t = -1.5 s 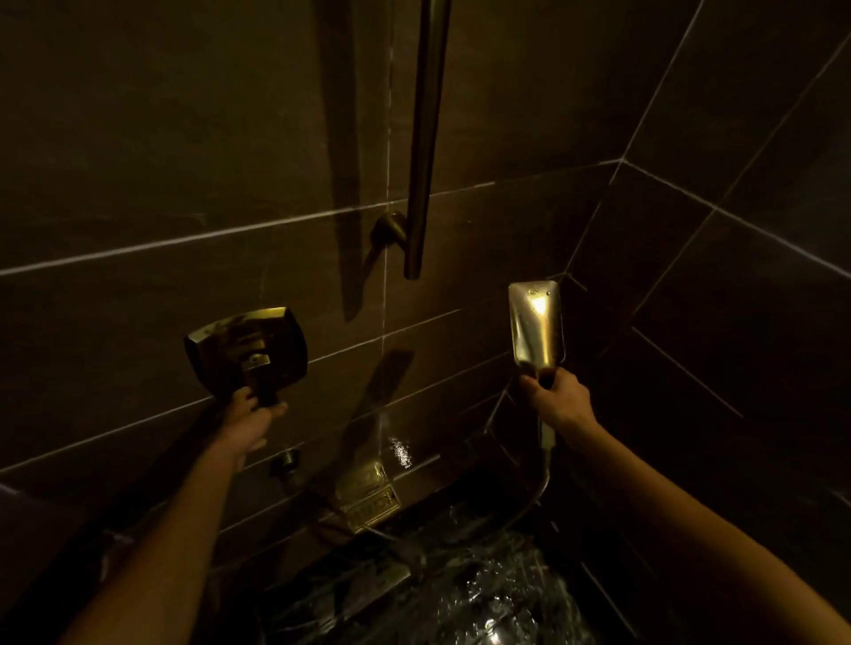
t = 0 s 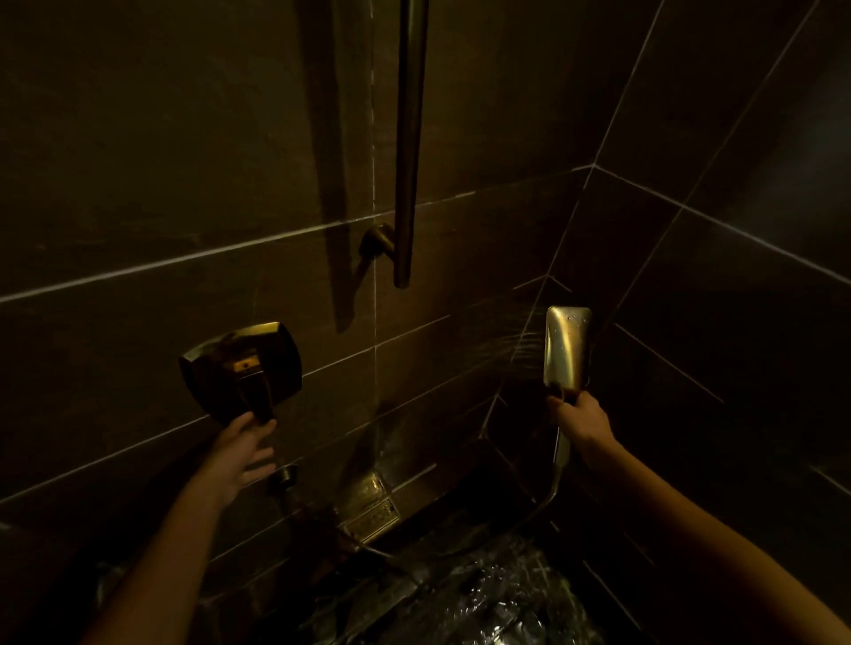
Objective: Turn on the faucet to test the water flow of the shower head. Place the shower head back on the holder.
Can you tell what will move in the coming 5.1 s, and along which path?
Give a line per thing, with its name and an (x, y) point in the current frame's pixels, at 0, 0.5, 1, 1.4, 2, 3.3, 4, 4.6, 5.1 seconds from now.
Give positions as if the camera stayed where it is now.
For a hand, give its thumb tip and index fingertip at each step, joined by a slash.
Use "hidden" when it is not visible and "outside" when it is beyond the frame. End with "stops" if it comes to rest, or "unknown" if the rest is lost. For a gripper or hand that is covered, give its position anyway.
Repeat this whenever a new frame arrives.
rectangular chrome handheld shower head: (566, 362) (568, 363) (572, 351) (543, 370) (549, 367) (722, 271) (720, 151) outside outside
metal faucet lever handle: (254, 391) (254, 390) (255, 390) (252, 384) (257, 389) (355, 407) (355, 407) hidden hidden
left hand: (273, 426)/(254, 414) (274, 420)/(256, 413) (270, 420)/(258, 414) (272, 399)/(260, 411) (278, 405)/(265, 404) (674, 372)/(668, 358) (675, 298)/(683, 280) (577, 14)/outside outside
right hand: (551, 401)/(559, 399) (551, 401)/(558, 399) (556, 388)/(564, 387) (538, 409)/(549, 408) (544, 407)/(556, 400) (698, 307)/(670, 293) (705, 223)/(685, 217) (669, 3)/outside outside

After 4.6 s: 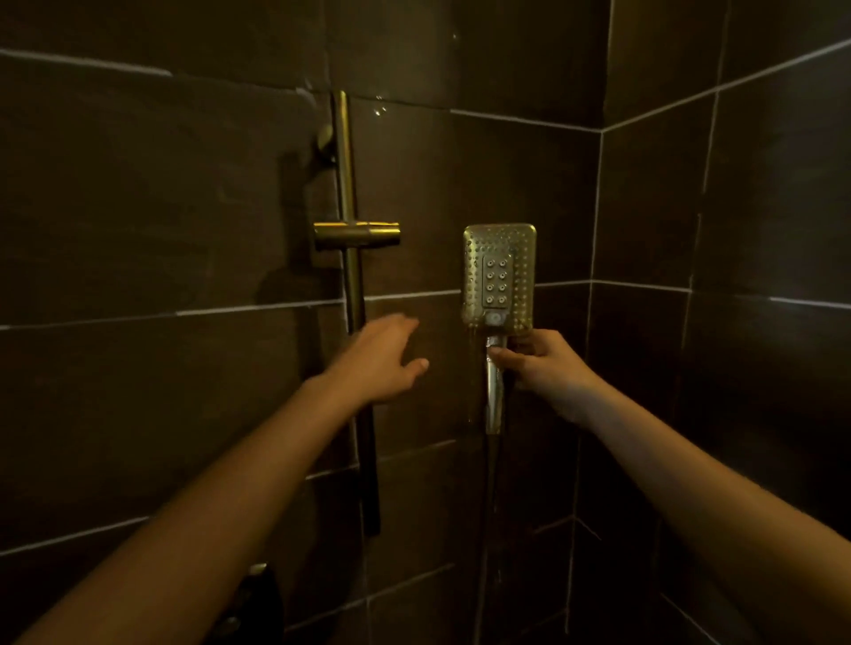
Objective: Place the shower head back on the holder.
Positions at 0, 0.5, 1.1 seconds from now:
rectangular chrome handheld shower head: (499, 295) (453, 149) (400, 54)
left hand: (430, 361)/(418, 314) (366, 284)/(368, 211) (361, 289)/(370, 211)
right hand: (493, 350)/(484, 343) (451, 208)/(444, 204) (396, 128)/(391, 119)

